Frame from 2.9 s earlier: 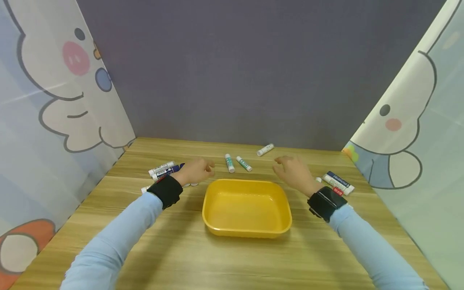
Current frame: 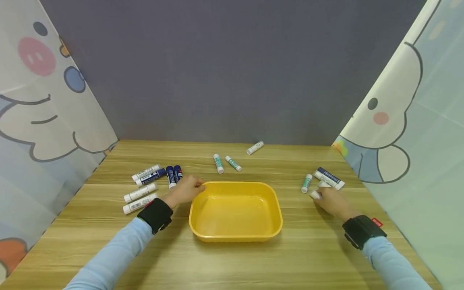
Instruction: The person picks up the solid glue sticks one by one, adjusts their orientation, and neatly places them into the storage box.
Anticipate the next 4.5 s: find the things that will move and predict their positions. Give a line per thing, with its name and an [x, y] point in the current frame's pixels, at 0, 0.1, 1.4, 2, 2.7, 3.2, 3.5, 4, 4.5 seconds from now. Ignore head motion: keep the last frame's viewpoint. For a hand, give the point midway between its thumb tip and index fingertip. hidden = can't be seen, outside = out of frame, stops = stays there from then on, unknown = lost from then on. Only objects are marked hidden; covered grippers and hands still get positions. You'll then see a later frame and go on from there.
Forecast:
large white glue stick: [323, 201] [322, 201] [304, 186] [272, 195] [262, 206] [262, 210] [260, 212] stops
right hand: [321, 203] [320, 202] [298, 181] [267, 187] [257, 200] [255, 205] [254, 206] stops

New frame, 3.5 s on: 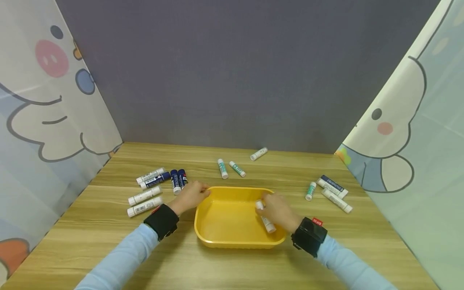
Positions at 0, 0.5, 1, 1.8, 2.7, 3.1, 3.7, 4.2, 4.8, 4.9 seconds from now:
right hand: [259, 211] [259, 213] [257, 212] [257, 211] [253, 212] [255, 205] [277, 185] [295, 184] [312, 185] [313, 186]

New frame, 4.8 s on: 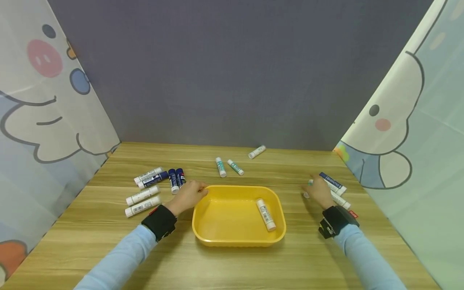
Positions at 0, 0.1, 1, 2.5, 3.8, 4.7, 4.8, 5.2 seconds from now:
green and white glue stick: [309, 188] [309, 189] [309, 188] [311, 190] [313, 189] [288, 184] [285, 186] [275, 196]
right hand: [310, 183] [311, 183] [313, 195] [313, 195] [314, 197] [288, 191] [286, 194] [273, 202]

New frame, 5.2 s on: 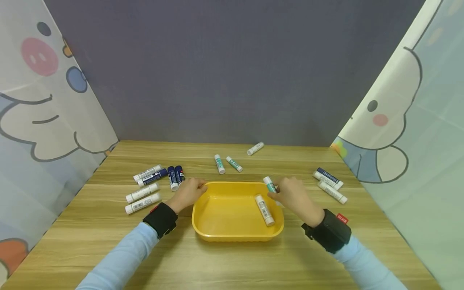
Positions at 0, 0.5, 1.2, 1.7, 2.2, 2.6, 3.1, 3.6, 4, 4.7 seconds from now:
green and white glue stick: [273, 191] [263, 200] [258, 209] [256, 211] [255, 210] [254, 210] [253, 212] [248, 217] stops
right hand: [272, 197] [262, 207] [257, 216] [255, 219] [254, 216] [252, 216] [250, 205] [261, 195] [268, 189] [298, 184]

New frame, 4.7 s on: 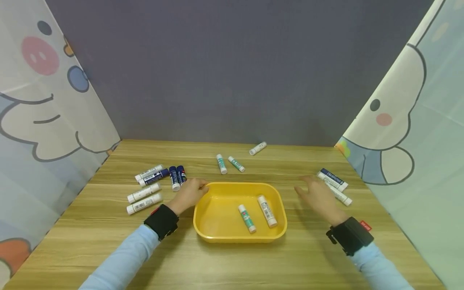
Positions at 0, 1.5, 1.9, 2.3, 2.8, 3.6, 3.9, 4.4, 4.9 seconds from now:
large white glue stick: [338, 193] [338, 193] [336, 195] [335, 193] [333, 195] [313, 184] [299, 186] [274, 200] [263, 212]
right hand: [301, 185] [336, 195] [336, 198] [337, 197] [333, 198] [312, 182] [297, 185] [270, 197] [258, 212]

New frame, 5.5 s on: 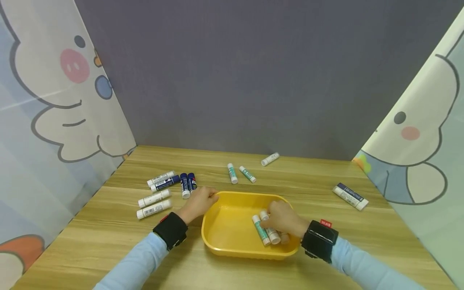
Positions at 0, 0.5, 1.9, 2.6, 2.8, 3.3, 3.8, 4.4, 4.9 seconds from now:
large white glue stick: [348, 198] [348, 198] [348, 198] [348, 198] [348, 198] [347, 195] [342, 198] [342, 198] [338, 194]
right hand: [268, 229] [266, 228] [341, 193] [347, 191] [348, 192] [348, 193] [345, 201] [343, 200] [337, 194]

